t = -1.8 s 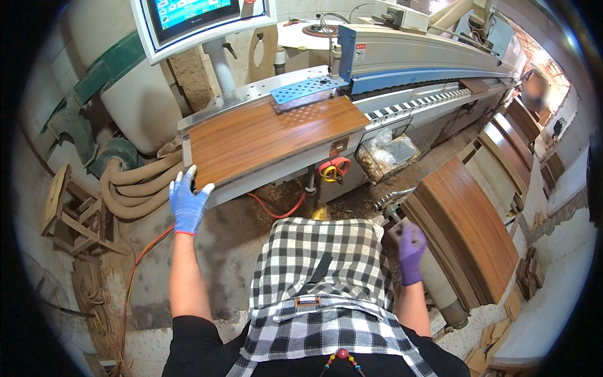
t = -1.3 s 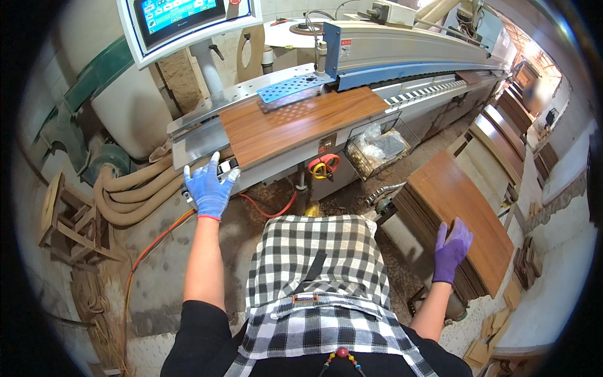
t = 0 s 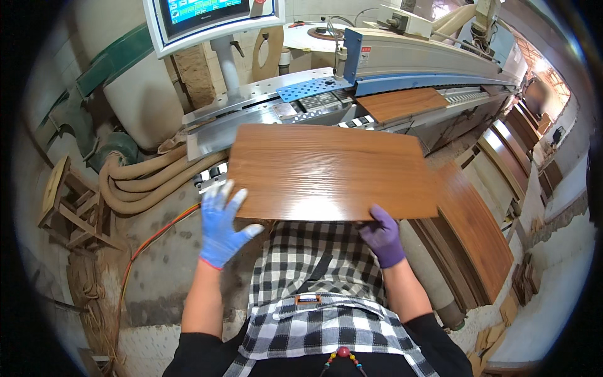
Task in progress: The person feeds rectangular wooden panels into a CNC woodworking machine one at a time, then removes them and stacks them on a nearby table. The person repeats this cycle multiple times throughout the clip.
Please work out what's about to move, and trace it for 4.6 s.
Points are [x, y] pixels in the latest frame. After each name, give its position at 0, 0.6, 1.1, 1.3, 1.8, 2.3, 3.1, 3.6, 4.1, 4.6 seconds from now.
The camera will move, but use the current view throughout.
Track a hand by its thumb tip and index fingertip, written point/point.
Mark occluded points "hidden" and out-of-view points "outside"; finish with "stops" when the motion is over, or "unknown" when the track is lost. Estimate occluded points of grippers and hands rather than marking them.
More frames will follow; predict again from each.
brown wood-grain panel: [330, 173] [267, 137] [270, 137] [271, 136] [273, 135] [276, 134] [287, 130] [319, 123] [467, 88] [467, 88]
brown wood-grain panel: [473, 226] [473, 226] [473, 226] [473, 226] [473, 226] [473, 226] [473, 226] [473, 226] [463, 223] [456, 229]
left hand: [260, 225]/[242, 191] [207, 186]/[190, 176] [207, 185]/[188, 173] [201, 187]/[187, 173] [194, 190]/[185, 174] [194, 190]/[185, 174] [202, 186]/[189, 169] [246, 170]/[225, 150] [240, 167]/[227, 151] [240, 167]/[227, 152]
right hand: [375, 209]/[367, 204] [336, 169]/[325, 170] [356, 244]/[357, 237] [356, 243]/[356, 237] [357, 243]/[357, 238] [357, 243]/[356, 238] [357, 242]/[356, 237] [436, 219]/[445, 210] [431, 251]/[440, 243] [463, 271]/[456, 266]

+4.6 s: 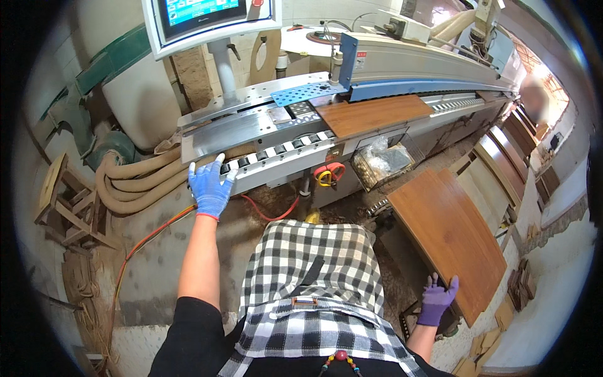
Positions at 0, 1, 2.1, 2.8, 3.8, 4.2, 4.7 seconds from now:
brown wood-grain panel: [449, 236] [263, 163] [257, 141] [258, 140] [300, 130] [433, 98] [433, 98]
brown wood-grain panel: [478, 215] [478, 215] [478, 215] [478, 215] [478, 215] [454, 223] [452, 233]
left hand: [233, 171]/[220, 156] [207, 219]/[189, 199] [183, 195]/[172, 178] [179, 195]/[171, 178] [239, 173]/[221, 151] [240, 169]/[229, 151] [241, 170]/[231, 152]
right hand: [456, 277]/[449, 271] [313, 171]/[302, 173] [355, 242]/[348, 251] [355, 241]/[348, 250] [426, 225]/[427, 222] [427, 245]/[436, 239] [453, 270]/[445, 268]

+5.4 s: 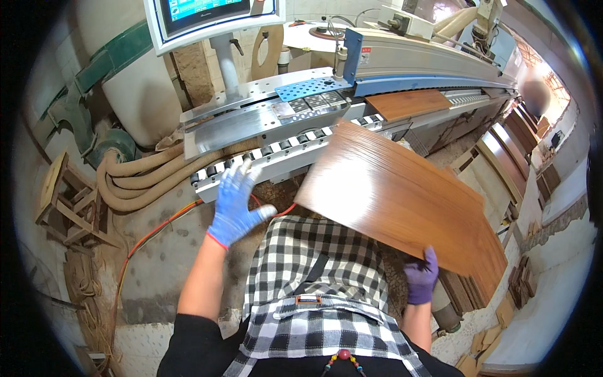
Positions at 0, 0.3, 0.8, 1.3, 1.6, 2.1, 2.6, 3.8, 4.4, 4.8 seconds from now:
brown wood-grain panel: [396, 196] [296, 173] [254, 140] [260, 139] [261, 139] [261, 139] [263, 139] [393, 106] stops
brown wood-grain panel: [486, 259] [486, 259] [486, 259] [486, 259] [486, 259] [486, 259] [486, 259] [459, 227] [452, 233] [438, 230]
left hand: [270, 209]/[254, 169] [230, 225]/[211, 199] [200, 187]/[182, 171] [196, 187]/[179, 172] [186, 192]/[176, 176] [186, 191]/[176, 175] [189, 189]/[175, 172] [242, 165]/[232, 147] [246, 165]/[234, 150] [245, 169]/[232, 149]
right hand: [428, 248]/[422, 240] [345, 194]/[337, 191] [348, 194]/[337, 198] [362, 236]/[355, 243] [364, 235]/[356, 243] [363, 234]/[355, 242] [364, 235]/[355, 242] [436, 239]/[452, 230] [457, 267]/[445, 264] [455, 275]/[449, 268]

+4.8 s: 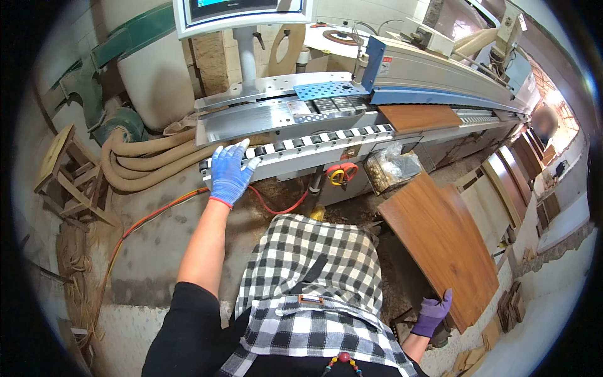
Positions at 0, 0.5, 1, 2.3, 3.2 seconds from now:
brown wood-grain panel: [437, 245] [312, 174] [269, 136] hidden [307, 130]
left hand: [257, 162]/[246, 141] [251, 220]/[235, 193] [210, 176]/[196, 158] unknown
right hand: [448, 291]/[444, 284] [359, 202]/[354, 196] [356, 231]/[339, 223] [376, 242]/[367, 249] [372, 243]/[360, 245]

